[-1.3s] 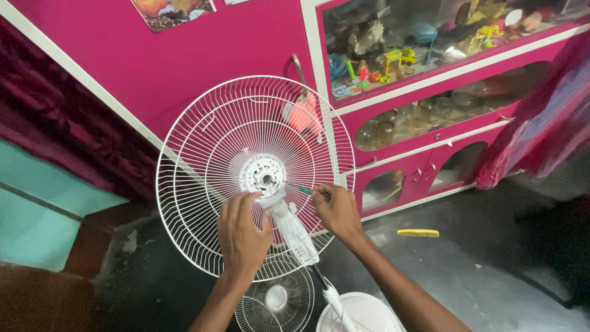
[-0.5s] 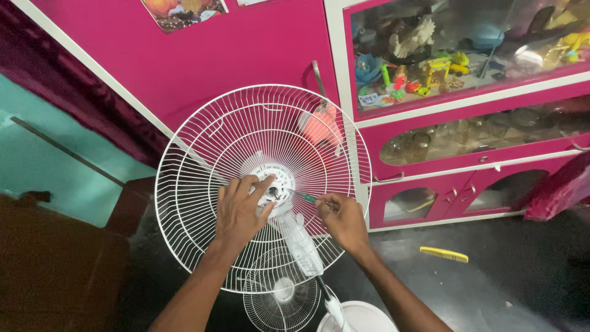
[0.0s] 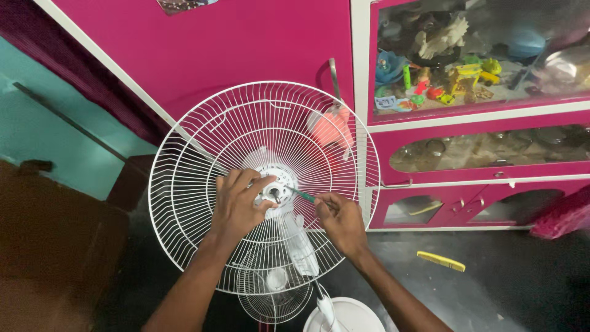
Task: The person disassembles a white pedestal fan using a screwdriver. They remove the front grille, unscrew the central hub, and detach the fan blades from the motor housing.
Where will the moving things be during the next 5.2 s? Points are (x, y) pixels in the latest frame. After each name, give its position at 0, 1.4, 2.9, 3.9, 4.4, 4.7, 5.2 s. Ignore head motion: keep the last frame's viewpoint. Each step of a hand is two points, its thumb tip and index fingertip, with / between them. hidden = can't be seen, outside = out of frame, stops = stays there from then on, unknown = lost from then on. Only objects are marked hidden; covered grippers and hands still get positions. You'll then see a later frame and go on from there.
white wire rear fan grille: (272, 189) (272, 189) (294, 219) (293, 219) (297, 216) (301, 211) (304, 206)
small green screwdriver: (305, 196) (142, 162) hidden hidden hidden hidden hidden
white plastic lock nut ring: (274, 193) (282, 193) (318, 210) (313, 211) (318, 207) stops
left hand: (275, 207)/(273, 180) (156, 154)/(164, 148) (226, 187)/(241, 146) (222, 192)/(246, 149) (228, 185)/(249, 142) (233, 181)/(254, 138) (238, 173)/(260, 133)
right hand: (316, 203)/(315, 201) (296, 187)/(317, 179) (318, 219)/(346, 221) (311, 211)/(339, 217) (318, 212)/(339, 218) (320, 207)/(339, 207) (314, 212)/(334, 193)

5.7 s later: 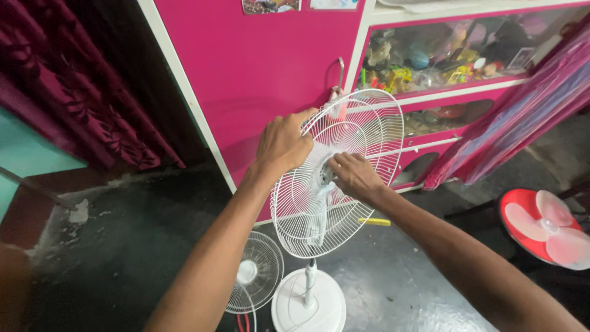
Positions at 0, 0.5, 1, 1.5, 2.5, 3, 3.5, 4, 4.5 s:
left hand: (303, 138)/(315, 108) (300, 135)/(313, 111) (299, 136)/(314, 111) (302, 134)/(315, 108) (302, 136)/(316, 112) (302, 132)/(314, 112) (300, 125)/(312, 108) (299, 126)/(309, 111) (306, 122)/(310, 112)
right hand: (333, 181)/(330, 164) (325, 174)/(342, 170) (340, 187)/(335, 169) (339, 183)/(328, 173) (328, 179)/(342, 168) (328, 171)/(342, 171) (327, 174)/(344, 170) (324, 188)/(341, 168) (328, 190)/(330, 173)

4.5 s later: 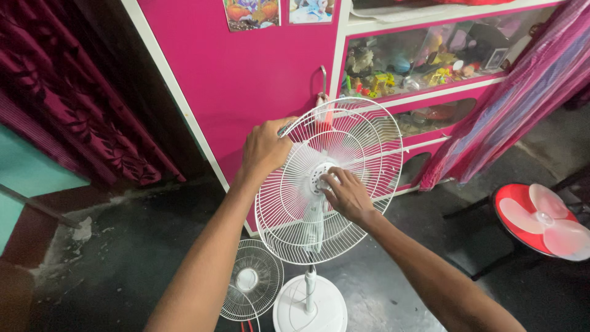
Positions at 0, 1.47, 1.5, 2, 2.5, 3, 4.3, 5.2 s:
white wire rear fan grille: (326, 179) (325, 178) (326, 179) (328, 185) (329, 202) (345, 278) (354, 325) (354, 330)
white plastic lock nut ring: (325, 182) (325, 178) (325, 179) (329, 186) (330, 199) (350, 258) (345, 270) (348, 282)
left hand: (295, 129)/(298, 119) (288, 134)/(298, 119) (289, 134)/(298, 119) (285, 149)/(298, 127) (286, 168)/(296, 143) (303, 241)/(315, 209) (297, 293)/(315, 260) (295, 294)/(312, 262)
right hand: (322, 194)/(323, 177) (317, 182)/(333, 174) (317, 180)/(332, 175) (330, 182)/(341, 182) (327, 214)/(320, 202) (342, 250)/(357, 246) (346, 271)/(351, 269) (342, 289)/(353, 269)

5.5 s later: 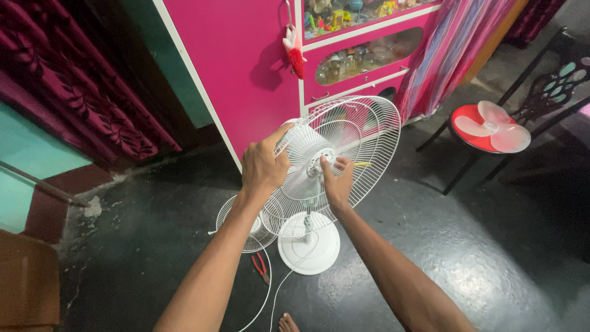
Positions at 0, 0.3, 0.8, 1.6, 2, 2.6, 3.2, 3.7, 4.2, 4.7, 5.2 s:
white wire rear fan grille: (324, 164) (321, 163) (321, 163) (320, 163) (319, 166) (321, 170) (320, 171) (322, 175) (335, 187) (339, 206) (306, 264)
white plastic lock nut ring: (327, 166) (327, 165) (336, 171) (359, 181) (361, 185) (355, 169) (374, 178) (376, 181) (383, 186) (395, 197) (429, 215)
left hand: (280, 145)/(288, 123) (280, 146)/(289, 122) (279, 154)/(287, 128) (288, 156)/(283, 137) (298, 153)/(280, 130) (279, 161)/(281, 146) (275, 150)/(284, 134) (273, 148)/(282, 132) (286, 157)/(290, 144) (293, 166)/(294, 161) (266, 206)/(260, 201)
right hand: (322, 163)/(335, 161) (318, 166)/(332, 159) (326, 174)/(337, 162) (376, 175)/(358, 167) (378, 177)/(358, 167) (369, 163)/(355, 156) (389, 171)/(374, 164) (388, 174)/(375, 166) (397, 179)/(382, 173) (409, 186)/(390, 184) (440, 197)/(420, 204)

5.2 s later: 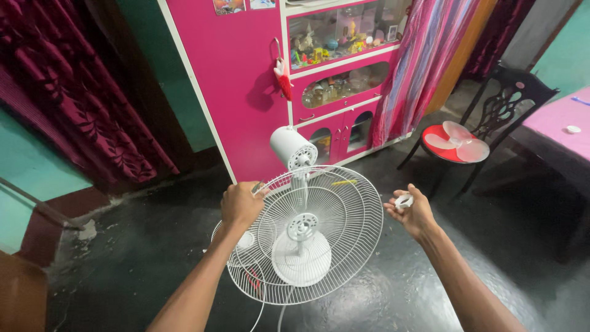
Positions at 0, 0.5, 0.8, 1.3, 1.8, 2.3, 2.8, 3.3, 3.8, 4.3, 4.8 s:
white wire rear fan grille: (302, 228) (297, 224) (316, 218) (384, 233) (494, 248) (502, 232) (449, 238) (432, 251) (423, 246) stops
small green screwdriver: (255, 188) (223, 190) (232, 191) (302, 202) hidden hidden hidden hidden hidden (542, 202) outside
white plastic lock nut ring: (404, 201) (403, 213) hidden hidden hidden hidden hidden hidden hidden outside outside
left hand: (267, 188)/(262, 186) (238, 191)/(237, 193) (249, 192)/(249, 193) (319, 208)/(318, 207) (439, 213)/(432, 217) (438, 185)/(432, 198) (432, 210)/(432, 220) (421, 243)/(424, 253) (437, 228)/(437, 237) (560, 199)/(552, 204) outside
right hand: (410, 185)/(395, 192) (404, 188)/(396, 200) (405, 210)/(409, 214) (472, 245)/(466, 257) outside/(585, 275) (589, 241)/(582, 259) (500, 254)/(497, 268) (470, 261)/(473, 276) (484, 238)/(475, 245) outside/(565, 183) outside

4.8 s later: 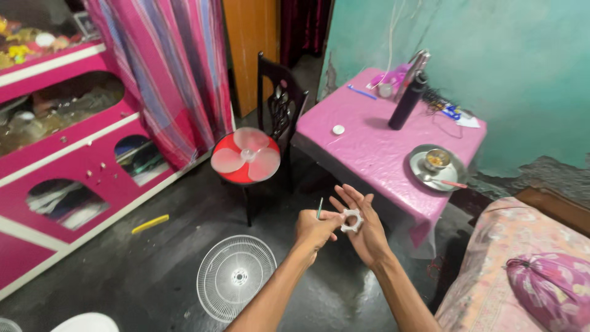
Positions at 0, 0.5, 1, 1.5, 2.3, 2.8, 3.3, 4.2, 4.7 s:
small green screwdriver: (320, 210) (339, 164) (326, 139) (315, 149) (301, 135) (141, 216) outside outside outside
white plastic lock nut ring: (351, 220) (365, 175) (377, 147) (364, 152) (379, 124) hidden hidden hidden hidden
left hand: (343, 214)/(340, 220) (360, 171)/(355, 173) (338, 141)/(338, 141) (322, 142)/(322, 142) (307, 129)/(306, 126) (144, 206)/(149, 190) outside outside outside
right hand: (372, 197)/(346, 188) (370, 177)/(366, 174) (379, 150)/(380, 151) (367, 152)/(364, 151) (330, 127)/(327, 131) (157, 218)/(150, 217) outside outside outside

